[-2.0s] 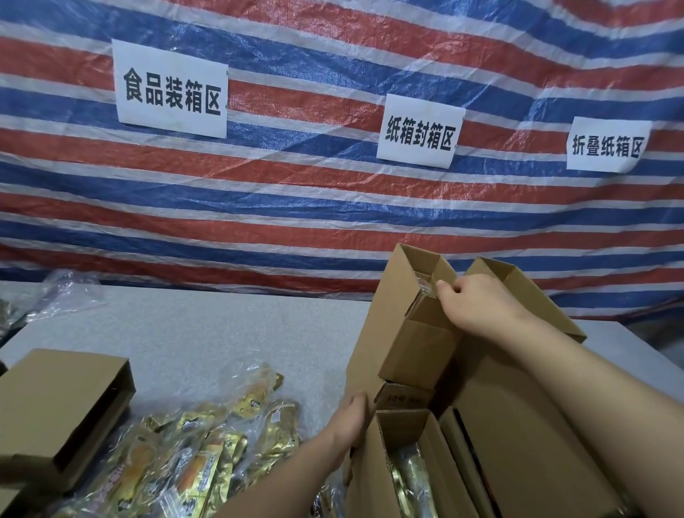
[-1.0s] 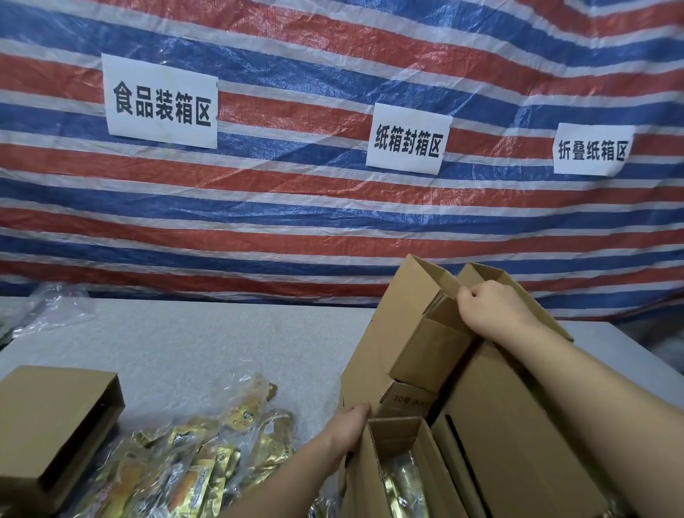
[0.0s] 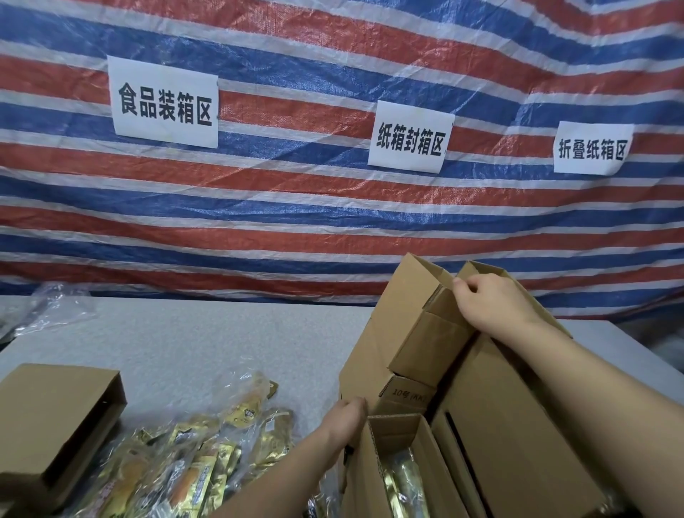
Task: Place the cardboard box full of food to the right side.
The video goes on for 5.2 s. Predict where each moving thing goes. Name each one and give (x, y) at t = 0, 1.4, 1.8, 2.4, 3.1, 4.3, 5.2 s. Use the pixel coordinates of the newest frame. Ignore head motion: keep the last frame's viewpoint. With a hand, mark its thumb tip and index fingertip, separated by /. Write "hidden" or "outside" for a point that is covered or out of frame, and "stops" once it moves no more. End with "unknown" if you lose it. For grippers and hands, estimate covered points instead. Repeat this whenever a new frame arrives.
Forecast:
cardboard box of snacks: (415, 320) (432, 325) stops

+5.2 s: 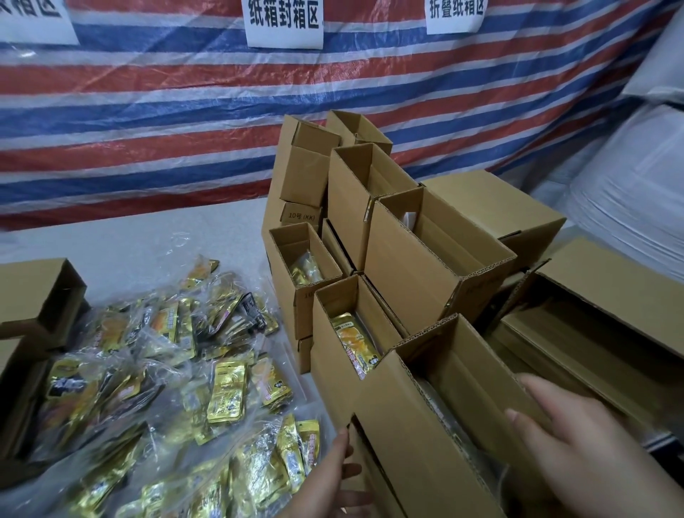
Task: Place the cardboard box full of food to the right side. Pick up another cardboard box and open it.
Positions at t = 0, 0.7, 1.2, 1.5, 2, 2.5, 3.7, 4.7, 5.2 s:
cardboard box of snacks: (449, 417) (429, 423) (353, 275) (307, 202) (311, 217) (306, 218) (293, 216) stops
small open cardboard box: (16, 385) (16, 385) (16, 385) (16, 385) (16, 385) (16, 385) (16, 385) (65, 388) (168, 488)
left hand: (343, 426)/(354, 450) (335, 427)/(322, 420) (287, 285)/(265, 255) (261, 197)/(274, 203) (272, 208)/(293, 220) (265, 213)/(283, 225) (27, 431)/(37, 434) outside (92, 465)/(100, 460)
right hand: (499, 406)/(489, 369) (473, 423)/(467, 409) (394, 248)/(387, 207) (332, 169)/(326, 154) (330, 186)/(326, 179) (318, 168)/(320, 163) (135, 375)/(144, 387) (112, 362)/(110, 353) (142, 461)/(147, 450)

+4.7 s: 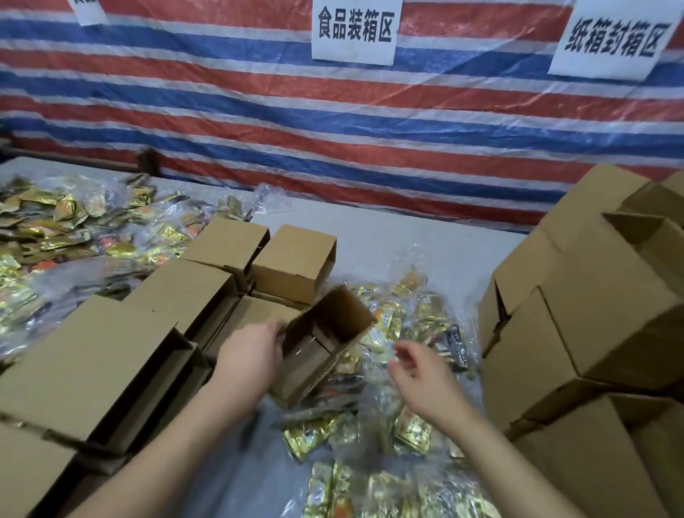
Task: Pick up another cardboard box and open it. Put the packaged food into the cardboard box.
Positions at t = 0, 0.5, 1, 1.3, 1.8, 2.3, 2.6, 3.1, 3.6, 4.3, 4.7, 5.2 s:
small open cardboard box: (318, 344) (380, 493) (374, 502) (370, 508) (367, 516) outside outside outside outside outside outside outside
clear bag of gold snack packets: hidden outside outside outside outside (222, 464) (332, 490) outside outside outside outside outside
left hand: (279, 330)/(285, 318) (358, 444)/(359, 440) outside outside outside (183, 434)/(194, 437) (270, 382)/(284, 398) (340, 466)/(341, 428) (319, 479)/(329, 473) (326, 461)/(332, 473) (328, 463)/(337, 471) (293, 514)/(284, 490)
right hand: (386, 359)/(383, 348) (395, 470)/(401, 462) (404, 470)/(409, 482) (399, 471)/(407, 459) (402, 470)/(406, 465) (401, 470)/(404, 450) (398, 425)/(415, 381) (401, 459)/(405, 405) outside outside/(339, 509) (329, 517)/outside (384, 487)/(377, 485)

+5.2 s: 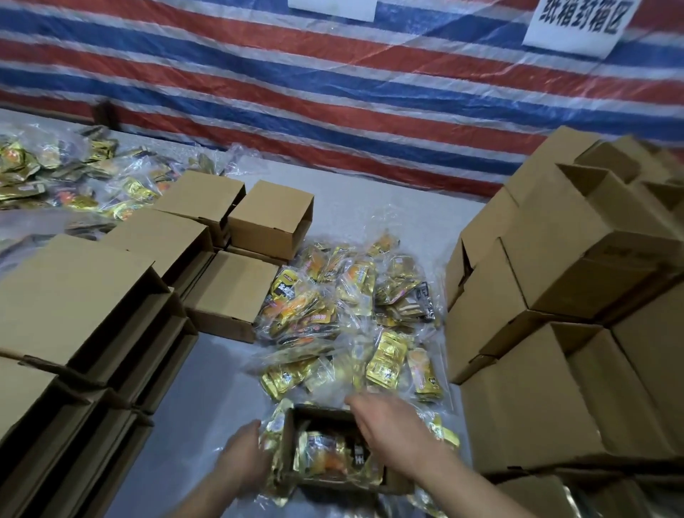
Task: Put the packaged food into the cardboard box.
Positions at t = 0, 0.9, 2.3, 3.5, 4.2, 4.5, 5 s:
small open cardboard box: (342, 449) (316, 450) (293, 475) (298, 458) (288, 461) (298, 459) (301, 461)
clear bag of gold snack packets: (273, 449) (200, 382) (382, 359) (273, 457) (265, 451) (304, 453) (295, 449)
left hand: (272, 444)/(263, 426) (201, 393)/(188, 378) (263, 420)/(260, 385) (267, 412)/(279, 421) (260, 404)/(273, 415) (262, 403)/(270, 407) (266, 404)/(275, 412)
right hand: (357, 407)/(350, 407) (330, 411)/(335, 415) (400, 317)/(390, 319) (278, 465)/(277, 428) (286, 435)/(283, 432) (364, 434)/(355, 428) (338, 471)/(334, 462)

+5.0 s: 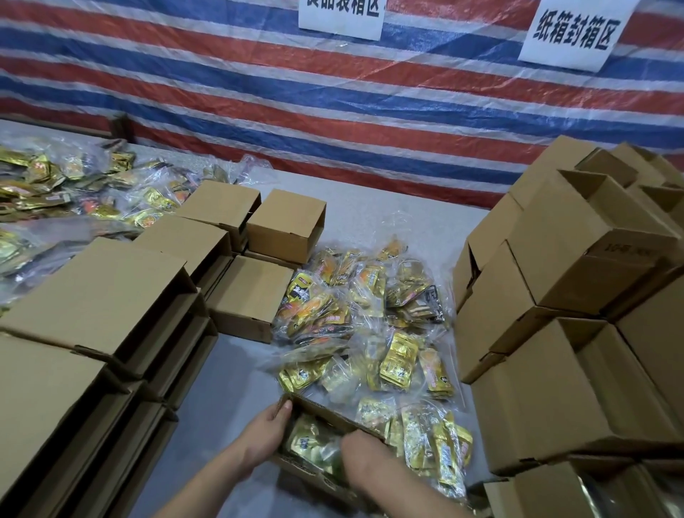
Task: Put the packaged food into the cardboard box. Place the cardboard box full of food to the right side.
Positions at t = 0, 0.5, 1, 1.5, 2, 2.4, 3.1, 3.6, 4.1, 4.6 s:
small open cardboard box: (326, 449) (328, 450) (319, 449) (328, 443) (416, 394) (625, 347) (624, 344) (627, 344) (637, 343) (629, 341)
clear bag of gold snack packets: (315, 443) (301, 435) (305, 436) (643, 345) (643, 345) (643, 345) (643, 345) (643, 345) (643, 345) hidden
left hand: (289, 398)/(298, 406) (288, 401)/(299, 414) (290, 399)/(299, 408) (296, 391)/(299, 409) (407, 327)/(408, 312) outside/(591, 257) (681, 289)/(605, 290) (683, 293)/(604, 292) (664, 286)/(598, 288) (399, 279)/(406, 291)
right hand: (359, 461)/(354, 454) (307, 448)/(316, 456) (321, 412)/(327, 418) (379, 433)/(364, 421) (492, 394)/(488, 402) outside outside outside outside (463, 260)/(459, 249)

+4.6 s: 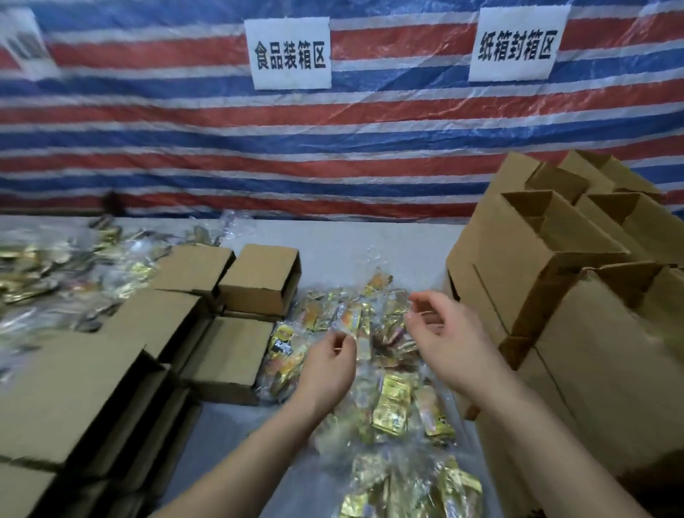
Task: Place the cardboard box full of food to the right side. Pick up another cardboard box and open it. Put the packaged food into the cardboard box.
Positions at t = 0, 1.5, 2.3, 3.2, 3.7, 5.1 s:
small open cardboard box: (261, 278) (316, 288) outside outside outside outside
clear bag of gold snack packets: (289, 435) (289, 435) (289, 435) (307, 429) (296, 423) (325, 395)
left hand: (351, 333)/(358, 346) (278, 259)/(287, 256) (255, 477)/(265, 477) (299, 448)/(289, 394) (292, 443)/(272, 425) (260, 468)/(264, 490)
right hand: (402, 309)/(399, 297) (350, 262)/(366, 232) (319, 484)/(316, 494) (340, 471)/(343, 470) (333, 447)/(330, 448) (306, 385)/(321, 363)

